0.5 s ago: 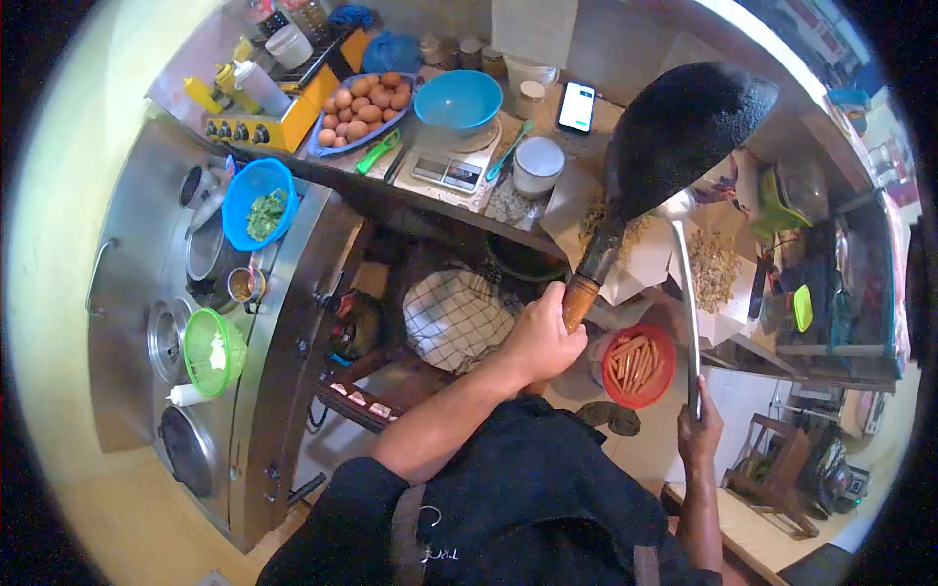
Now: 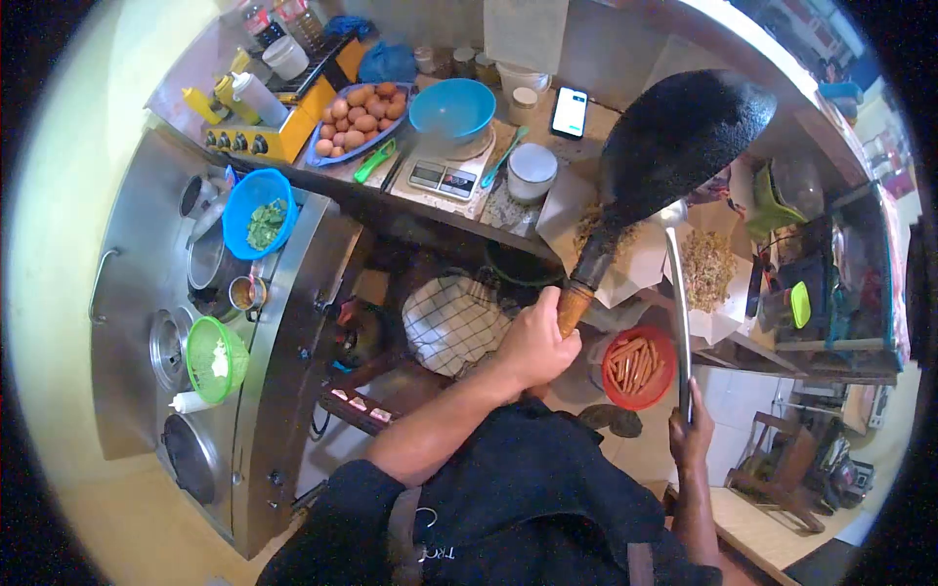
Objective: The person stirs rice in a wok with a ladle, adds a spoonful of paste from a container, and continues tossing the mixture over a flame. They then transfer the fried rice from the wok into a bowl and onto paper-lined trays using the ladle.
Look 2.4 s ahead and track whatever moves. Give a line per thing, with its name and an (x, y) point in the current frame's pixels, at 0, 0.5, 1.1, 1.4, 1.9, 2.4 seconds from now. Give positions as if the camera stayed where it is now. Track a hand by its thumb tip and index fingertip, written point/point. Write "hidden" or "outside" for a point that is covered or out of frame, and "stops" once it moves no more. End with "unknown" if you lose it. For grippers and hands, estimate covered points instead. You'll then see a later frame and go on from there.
black wok with wooden handle: (677, 146) (688, 144) (674, 148) (669, 144) (663, 132) (673, 152)
long metal ladle: (680, 297) (685, 315) (727, 280) (686, 297) (686, 296) (732, 268)
right hand: (679, 409)/(694, 374) (679, 430)/(696, 395) (688, 409)/(716, 377) (681, 413)/(700, 378) (690, 415)/(706, 382) (713, 394)/(736, 359)

